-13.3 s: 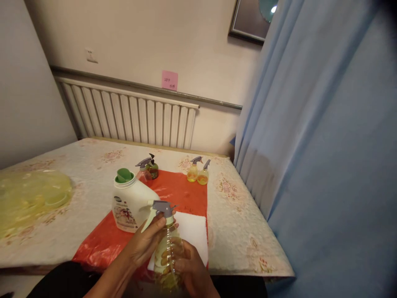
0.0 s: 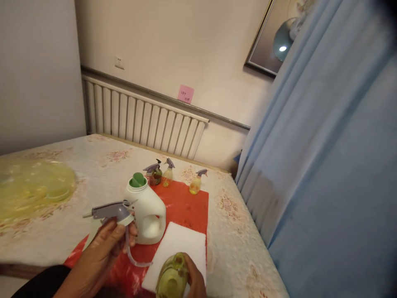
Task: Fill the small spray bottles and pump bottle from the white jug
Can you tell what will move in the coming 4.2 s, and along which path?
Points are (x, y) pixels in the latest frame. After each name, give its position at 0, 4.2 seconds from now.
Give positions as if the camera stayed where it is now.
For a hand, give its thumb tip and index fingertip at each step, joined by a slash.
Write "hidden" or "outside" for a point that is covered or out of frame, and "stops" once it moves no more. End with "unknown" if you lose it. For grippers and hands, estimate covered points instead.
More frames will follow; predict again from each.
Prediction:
round yellow spray bottle: (173, 277) (148, 168)
grey trigger spray head with tube: (115, 213) (75, 246)
left hand: (128, 224)/(129, 224) (85, 254)/(91, 247)
right hand: outside/(184, 255) (156, 175)/(143, 165)

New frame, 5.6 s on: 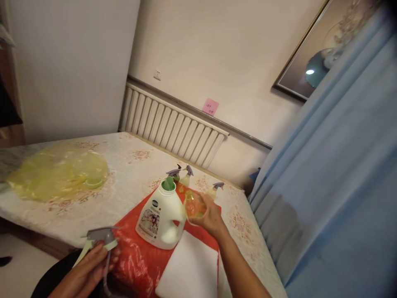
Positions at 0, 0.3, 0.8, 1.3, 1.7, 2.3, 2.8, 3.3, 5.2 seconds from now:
round yellow spray bottle: (195, 207) (195, 246) (191, 270) (186, 273) (186, 273) (188, 276) (187, 276) (184, 280) (189, 279)
grey trigger spray head with tube: (102, 237) (127, 210) (167, 198) (178, 218) (182, 228) (181, 228) (179, 230) (182, 236) (190, 235)
left hand: (113, 248)/(115, 243) (140, 227)/(137, 221) (179, 212)/(180, 205) (188, 231)/(185, 223) (190, 243)/(190, 236) (189, 242)/(191, 235) (186, 245)/(189, 238) (188, 253)/(188, 253) (195, 248)/(195, 243)
right hand: (190, 218)/(196, 193) (191, 262)/(197, 227) (186, 295)/(195, 248) (182, 296)/(190, 250) (178, 292)/(189, 247) (181, 289)/(188, 252) (180, 287)/(189, 249) outside/(189, 250) (180, 297)/(193, 247)

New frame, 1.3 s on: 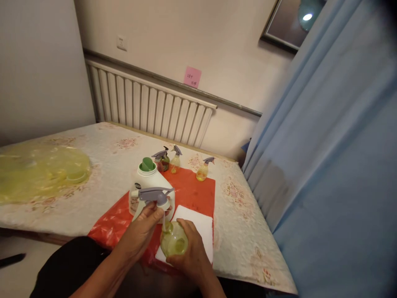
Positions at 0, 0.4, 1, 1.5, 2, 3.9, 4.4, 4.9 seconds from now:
round yellow spray bottle: (174, 241) (172, 241) (172, 244) (172, 244) (172, 247) (177, 245) (176, 246) (175, 250)
grey trigger spray head with tube: (154, 196) (161, 205) (161, 205) (160, 207) (163, 212) (172, 210) (174, 210) (177, 210)
left hand: (164, 206)/(165, 200) (168, 217)/(172, 210) (168, 216)/(172, 209) (167, 219)/(172, 212) (170, 226)/(171, 225) (177, 220)/(179, 216) (179, 219)/(175, 213) (175, 220)/(180, 212)
right hand: (171, 259)/(176, 222) (166, 258)/(175, 220) (166, 255)/(173, 224) (166, 254)/(174, 222) (165, 263)/(176, 222) (168, 261)/(178, 219) (169, 256)/(179, 223) (168, 266)/(175, 227)

